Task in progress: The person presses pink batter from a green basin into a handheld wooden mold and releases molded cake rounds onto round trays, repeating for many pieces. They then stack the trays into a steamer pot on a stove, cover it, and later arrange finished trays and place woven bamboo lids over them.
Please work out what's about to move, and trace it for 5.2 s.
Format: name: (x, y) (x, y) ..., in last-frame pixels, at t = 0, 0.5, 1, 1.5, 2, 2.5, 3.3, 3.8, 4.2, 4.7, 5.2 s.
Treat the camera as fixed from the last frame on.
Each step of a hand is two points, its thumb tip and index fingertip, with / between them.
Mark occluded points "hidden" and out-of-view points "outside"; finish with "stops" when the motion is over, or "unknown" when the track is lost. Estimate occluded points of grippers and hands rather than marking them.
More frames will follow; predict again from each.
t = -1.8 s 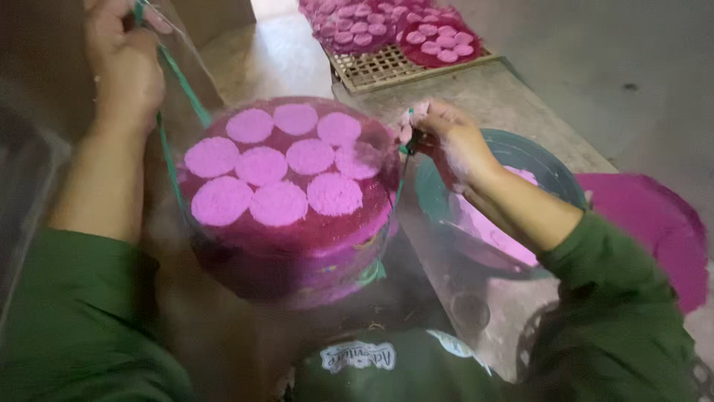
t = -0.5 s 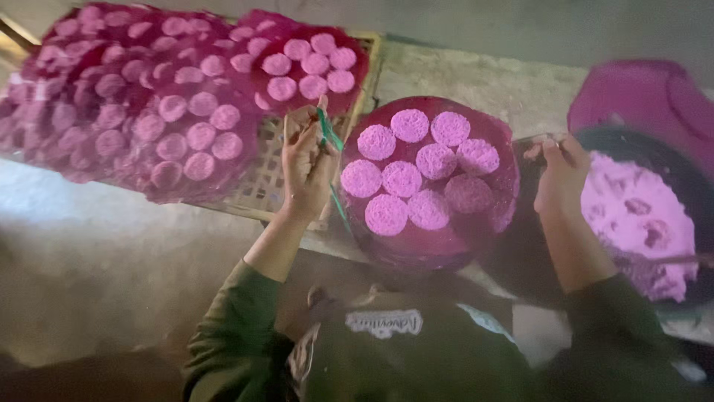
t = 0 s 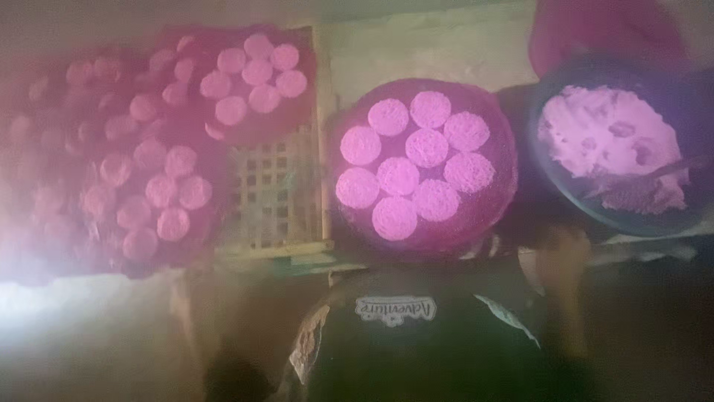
pink mesh sheet with cake rounds: (424, 162) (434, 159) (426, 150) (336, 97) (169, 202) stops
pink mesh sheet with cake rounds: hidden hidden hidden (450, 167) (450, 167) (450, 167) (436, 168) (448, 168) (428, 145) (247, 175) (247, 175)
left hand: (229, 214)/(223, 195) (344, 152)/(345, 143) (335, 126)/(334, 123) (240, 95)/(241, 86) (71, 194)/(60, 188) (317, 172)/(320, 158) (341, 129)/(342, 123) (356, 124)/(362, 114) (336, 104)/(337, 102) (58, 181)/(55, 175) (266, 195)/(264, 185)
right hand: (548, 231)/(551, 227) (521, 161)/(532, 167) (513, 144)/(522, 154) (410, 42)/(419, 48) (297, 164)/(298, 150) (537, 199)/(549, 197) (519, 171)/(522, 169) (539, 172)/(540, 174) (498, 115)/(500, 121) (428, 169)/(428, 145) (587, 234)/(608, 224)

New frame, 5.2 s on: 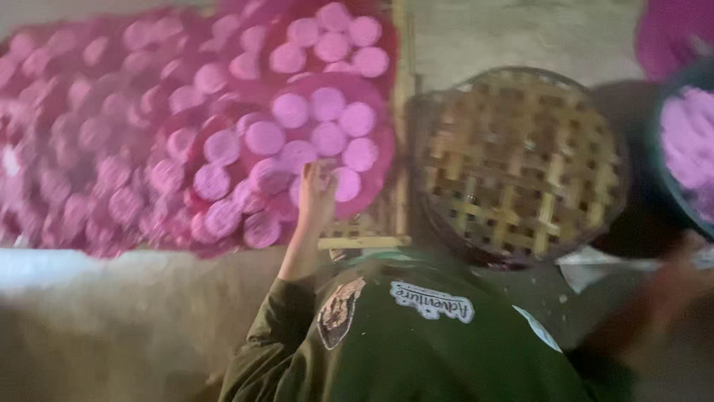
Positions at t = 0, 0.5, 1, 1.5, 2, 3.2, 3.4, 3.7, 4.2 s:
round woven bamboo tray: (519, 164) (495, 175) (713, 102) outside outside stops
small blue plastic mold: hidden hidden (467, 201) (467, 201) (476, 177) outside outside hidden hidden
small dark blue plastic mold: hidden hidden (491, 97) (491, 97) (491, 97) outside outside hidden hidden
small yellow plastic mold: hidden hidden (616, 198) (616, 198) (616, 198) outside outside outside (665, 289)
left hand: (332, 176)/(329, 165) (401, 176)/(391, 165) (473, 185)/(472, 156) (408, 243)/(410, 225) (374, 242)/(378, 224) (410, 196)/(415, 182) (403, 191)/(407, 179) (396, 197)/(399, 181) (361, 193)/(362, 177)
right hand: (684, 238)/(710, 229) (602, 197)/(614, 193) outside unknown

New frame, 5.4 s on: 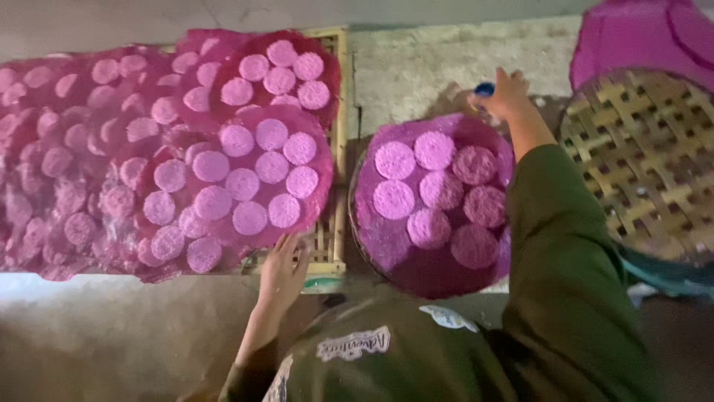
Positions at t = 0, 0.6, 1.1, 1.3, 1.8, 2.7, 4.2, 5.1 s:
pink mesh sheet with cake rounds: (441, 199) (451, 200) (463, 186) (452, 175) (263, 183) stops
round woven bamboo tray: hidden hidden hidden hidden (451, 193) (526, 164) (626, 174) (626, 174)
small red plastic mold: hidden hidden hidden hidden hidden (393, 247) (409, 153) hidden
small purple plastic mold: hidden hidden hidden hidden hidden hidden (517, 238) (484, 91)
left hand: (306, 249)/(303, 233) (391, 141)/(384, 129) (409, 122)/(406, 113) (383, 112)/(382, 99) (149, 140)/(151, 133) (367, 199)/(359, 168) (415, 171)/(408, 132) (354, 208)/(339, 181)
right hand: (461, 98)/(496, 56) (531, 234)/(549, 221) (556, 204)/(555, 206) (547, 176)/(546, 178) (411, 162)/(412, 140) (638, 248)/(646, 239) (502, 242)/(534, 220) (458, 91)/(497, 54)

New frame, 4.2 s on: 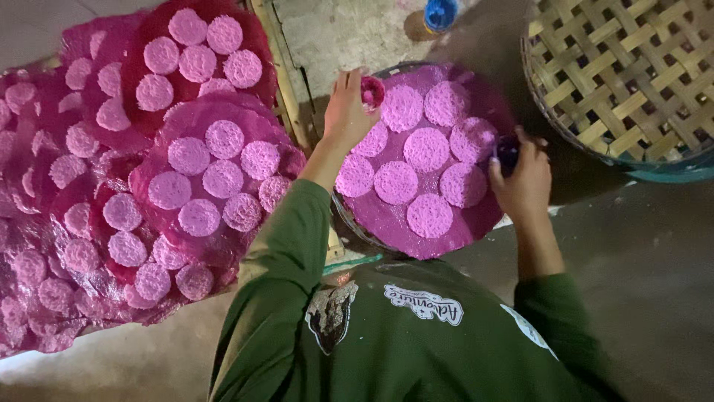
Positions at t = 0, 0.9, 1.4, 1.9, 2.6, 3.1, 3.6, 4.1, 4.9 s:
pink mesh sheet with cake rounds: (424, 154) (424, 154) (426, 149) (432, 141) (451, 128) (333, 66) (210, 92) stops
round woven bamboo tray: hidden hidden hidden hidden hidden (394, 175) (394, 175) (409, 155) (659, 44)
small purple plastic mold: (508, 153) outside outside stops
left hand: (382, 111)/(362, 66) (328, 174)/(301, 148) (336, 127)/(336, 113) (345, 95)/(341, 88) (367, 91)/(361, 78) (201, 58)/(217, 54) (303, 168)/(298, 154) (329, 177)/(313, 157) (383, 136)/(361, 92)
right hand: (493, 162)/(523, 129) outside (504, 148)/(519, 123) (524, 161)/(534, 157) (543, 137)/(547, 141) (426, 1)/(424, 13) (518, 123)/(536, 112) (528, 156)/(532, 150) (656, 145)/(665, 131)

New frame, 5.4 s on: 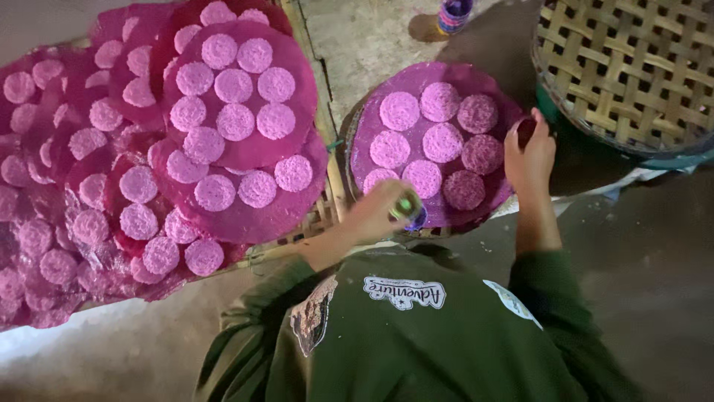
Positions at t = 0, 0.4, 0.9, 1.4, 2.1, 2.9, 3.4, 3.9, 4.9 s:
pink mesh sheet with cake rounds: (440, 145) (440, 145) (440, 145) (432, 145) (438, 141) (198, 181) (189, 193) stops
round woven bamboo tray: hidden hidden hidden hidden hidden (428, 149) (428, 149) (420, 136) (644, 67)
small brown plastic mold: (524, 132) (416, 210) outside outside stops
left hand: (407, 225)/(410, 197) (403, 228)/(401, 187) (349, 192)/(331, 168) (353, 181)/(344, 163) (367, 161)/(367, 137) (65, 220)/(36, 204) (350, 171)/(342, 149) (296, 143)/(293, 131) (416, 232)/(423, 198)
right hand: (507, 130)/(527, 108) (409, 234)/(401, 184) outside (474, 99)/(483, 67) (510, 117)/(507, 110) (276, 149)/(270, 133) (521, 192)/(540, 180) (526, 175)/(522, 169) (495, 175)/(528, 144)

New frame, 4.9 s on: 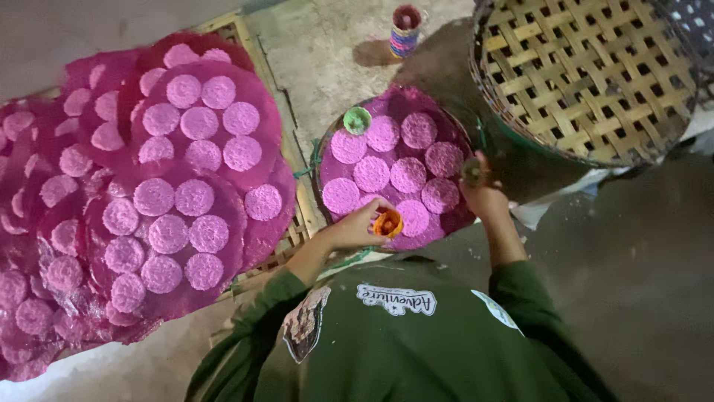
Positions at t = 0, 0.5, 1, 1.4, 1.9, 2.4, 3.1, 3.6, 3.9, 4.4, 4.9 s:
pink mesh sheet with cake rounds: (396, 170) (396, 170) (396, 170) (396, 170) (396, 167) (396, 160) (255, 172) (216, 205) stops
woven bamboo tray with green string handles: hidden hidden hidden hidden hidden hidden (392, 154) (392, 154) (393, 156) (401, 154) (368, 193)
small orange plastic mold: (386, 222) (337, 211) (318, 153) (352, 98) (405, 14) stops
small green plastic mold: (357, 119) (348, 106) (327, 138) (406, 4) outside stops
small olive plastic mold: (473, 171) (408, 159) (322, 142) hidden hidden hidden hidden hidden hidden hidden hidden
left hand: (389, 244)/(393, 211) (342, 228)/(329, 198) (340, 167)/(294, 126) (322, 188)/(308, 166) (325, 176)/(317, 169) (329, 170)/(336, 155) (169, 207)/(170, 176) (225, 250)/(220, 237) (361, 204)/(339, 176) (357, 172)/(331, 153) (308, 236)/(295, 209)
right hand: (461, 180)/(488, 148) (335, 118)/(339, 81) (318, 159)/(306, 116) (382, 14)/outside (437, 125)/(443, 101) (465, 162)/(487, 140) (353, 129)/(358, 130) (436, 147)/(445, 143) (485, 174)/(533, 164) (459, 204)/(467, 196) (448, 239)/(454, 224)

